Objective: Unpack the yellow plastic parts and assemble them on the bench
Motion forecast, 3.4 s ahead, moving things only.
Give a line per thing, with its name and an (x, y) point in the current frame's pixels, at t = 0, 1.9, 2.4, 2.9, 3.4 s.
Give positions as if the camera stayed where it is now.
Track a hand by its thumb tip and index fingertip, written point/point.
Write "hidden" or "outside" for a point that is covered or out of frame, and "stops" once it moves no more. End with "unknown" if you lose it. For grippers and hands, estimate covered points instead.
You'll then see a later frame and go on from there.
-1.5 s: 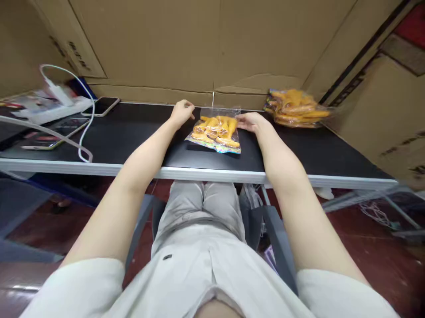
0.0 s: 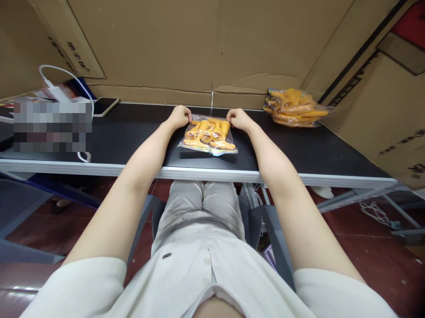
clear plastic bag with colorful header: (209, 134) (312, 81) (303, 85) (295, 88) (295, 88)
left hand: (185, 122)/(190, 122) (190, 113)/(196, 108) (191, 117)/(196, 108) (192, 117)/(196, 109) (185, 110)/(187, 107)
right hand: (233, 123)/(228, 122) (287, 68)/(286, 70) (284, 90)/(297, 89) unknown

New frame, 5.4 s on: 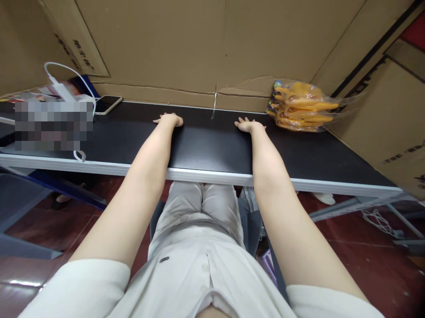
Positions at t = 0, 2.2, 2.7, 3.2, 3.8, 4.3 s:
clear plastic bag with colorful header: (304, 94) (300, 93) (271, 91) (210, 110) (215, 110) (210, 110)
right hand: (235, 121)/(238, 118) (284, 90)/(266, 98) (255, 75)/(235, 89) (224, 100)/(220, 108) (213, 117)/(210, 116) (213, 109)/(209, 106)

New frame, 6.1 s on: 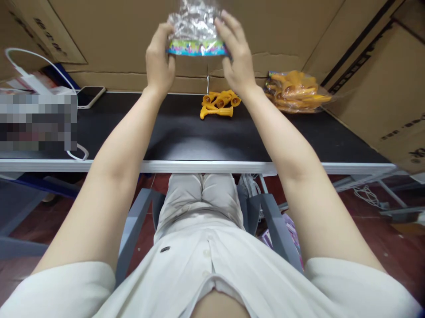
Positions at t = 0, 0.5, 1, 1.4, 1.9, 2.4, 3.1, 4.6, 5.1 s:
clear plastic bag with colorful header: (195, 28) (190, 90) (190, 65) (199, 71) (213, 75) (213, 69) (229, 64) (93, 82) (95, 80)
left hand: (195, 79)/(192, 78) (169, 97)/(175, 104) (175, 70)/(181, 74) (170, 62)/(182, 74) (193, 57)/(195, 77) (191, 63)/(194, 77) (212, 96)/(206, 60) (112, 105)/(99, 92) (131, 108)/(119, 104)
right hand: (232, 60)/(214, 21) (205, 98)/(196, 96) (208, 97)/(198, 85) (229, 64)/(223, 77) (222, 70)/(229, 85) (219, 63)/(227, 83) (245, 64)/(243, 78) (220, 92)/(222, 88) (217, 96)/(216, 98)

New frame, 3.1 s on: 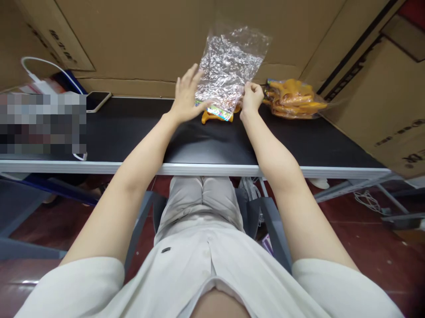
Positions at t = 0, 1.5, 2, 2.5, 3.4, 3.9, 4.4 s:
clear plastic bag with colorful header: (229, 73) (99, 88) (102, 86) (101, 90) (100, 97) stops
bunch of yellow plastic parts: (216, 113) (216, 113) (218, 106) (219, 105) (229, 104) stops
left hand: (213, 102)/(207, 68) (116, 110)/(105, 97) (135, 112)/(123, 109) unknown
right hand: (244, 72)/(242, 85) (220, 98)/(222, 94) (217, 102)/(217, 103) (218, 114)/(219, 115) (282, 90)/(269, 91) (292, 92)/(275, 92) (289, 71)/(269, 79)

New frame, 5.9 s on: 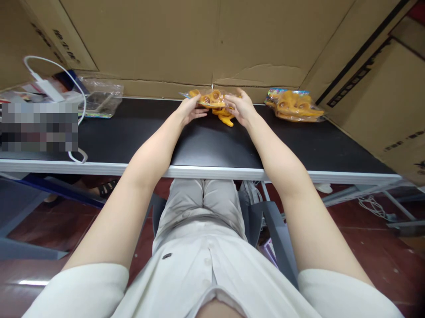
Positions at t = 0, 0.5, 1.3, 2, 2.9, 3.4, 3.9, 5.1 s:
clear plastic bag with colorful header: (212, 97) (213, 102) (215, 94) (212, 98) (227, 45) (217, 78) (219, 88) (214, 92)
bunch of yellow plastic parts: (210, 98) (211, 101) (212, 94) (210, 99) (207, 109) stops
left hand: (206, 97)/(208, 97) (202, 102)/(203, 103) (207, 96)/(210, 100) (193, 91)/(202, 96) (210, 75)/(209, 71) (198, 72)/(192, 85) (201, 79)/(200, 91) (193, 78)/(193, 92)
right hand: (225, 98)/(230, 89) (217, 108)/(218, 112) (225, 84)/(223, 93) (227, 96)/(226, 99) (229, 72)/(222, 77) (238, 70)/(243, 92) (233, 74)/(235, 89) (235, 91)/(238, 98)

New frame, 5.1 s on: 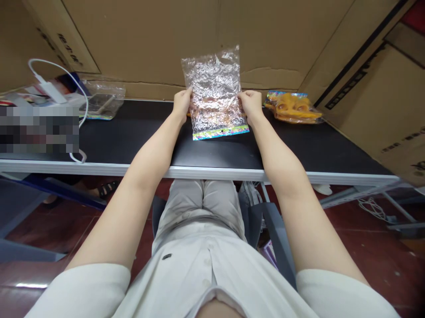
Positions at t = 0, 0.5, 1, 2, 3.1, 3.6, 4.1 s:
clear plastic bag with colorful header: (214, 95) (221, 87) (235, 83) (201, 58) hidden hidden (103, 93)
left hand: (194, 80)/(193, 94) (207, 98)/(197, 74) (228, 120)/(239, 94) (186, 89)/(194, 82) unknown
right hand: (234, 93)/(237, 100) (238, 81)/(241, 96) (257, 62)/(246, 82) (238, 70)/(236, 69) (216, 98)/(223, 96) (219, 97)/(224, 96) (242, 88)/(241, 94)

